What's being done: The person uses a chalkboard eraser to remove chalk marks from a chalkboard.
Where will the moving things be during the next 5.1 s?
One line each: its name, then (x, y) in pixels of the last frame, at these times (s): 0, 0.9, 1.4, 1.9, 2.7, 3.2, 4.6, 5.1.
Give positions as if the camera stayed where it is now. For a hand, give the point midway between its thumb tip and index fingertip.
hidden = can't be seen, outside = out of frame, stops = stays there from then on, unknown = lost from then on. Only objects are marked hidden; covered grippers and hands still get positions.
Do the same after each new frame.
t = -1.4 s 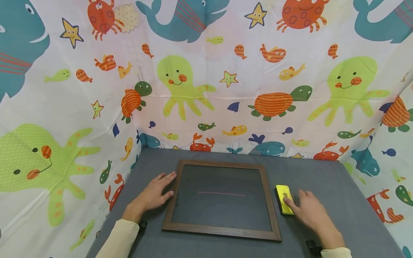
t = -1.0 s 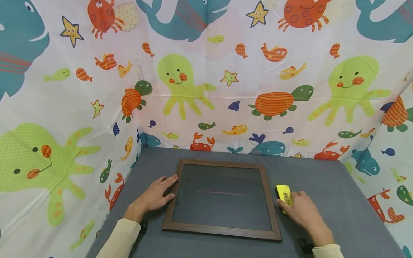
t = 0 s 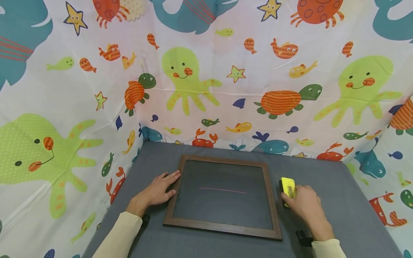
yellow chalkboard eraser: (289, 193) (261, 190) (255, 193) (254, 193) (238, 189) (222, 187) (197, 186) (197, 186)
right hand: (289, 193) (261, 190) (255, 192) (253, 193) (238, 189) (222, 187) (198, 184) (200, 184)

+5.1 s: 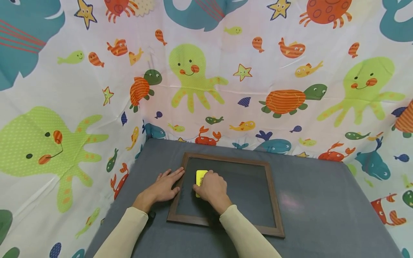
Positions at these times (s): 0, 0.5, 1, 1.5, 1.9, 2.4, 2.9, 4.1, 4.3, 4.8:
yellow chalkboard eraser: (201, 183) (206, 184) (218, 185) (231, 185) (244, 186) (255, 189) (256, 188) (235, 184) (229, 183) (218, 182)
right hand: (203, 181) (208, 182) (220, 183) (233, 183) (246, 184) (257, 187) (258, 187) (237, 181) (231, 180) (219, 179)

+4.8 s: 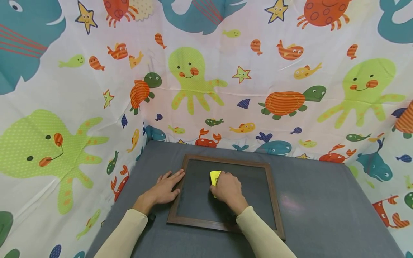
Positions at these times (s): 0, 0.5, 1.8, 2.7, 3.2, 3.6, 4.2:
yellow chalkboard eraser: (217, 184) (209, 183) (204, 195) (221, 181) (257, 163) (287, 170) (293, 192)
right hand: (218, 181) (209, 185) (206, 195) (223, 182) (257, 163) (286, 169) (294, 190)

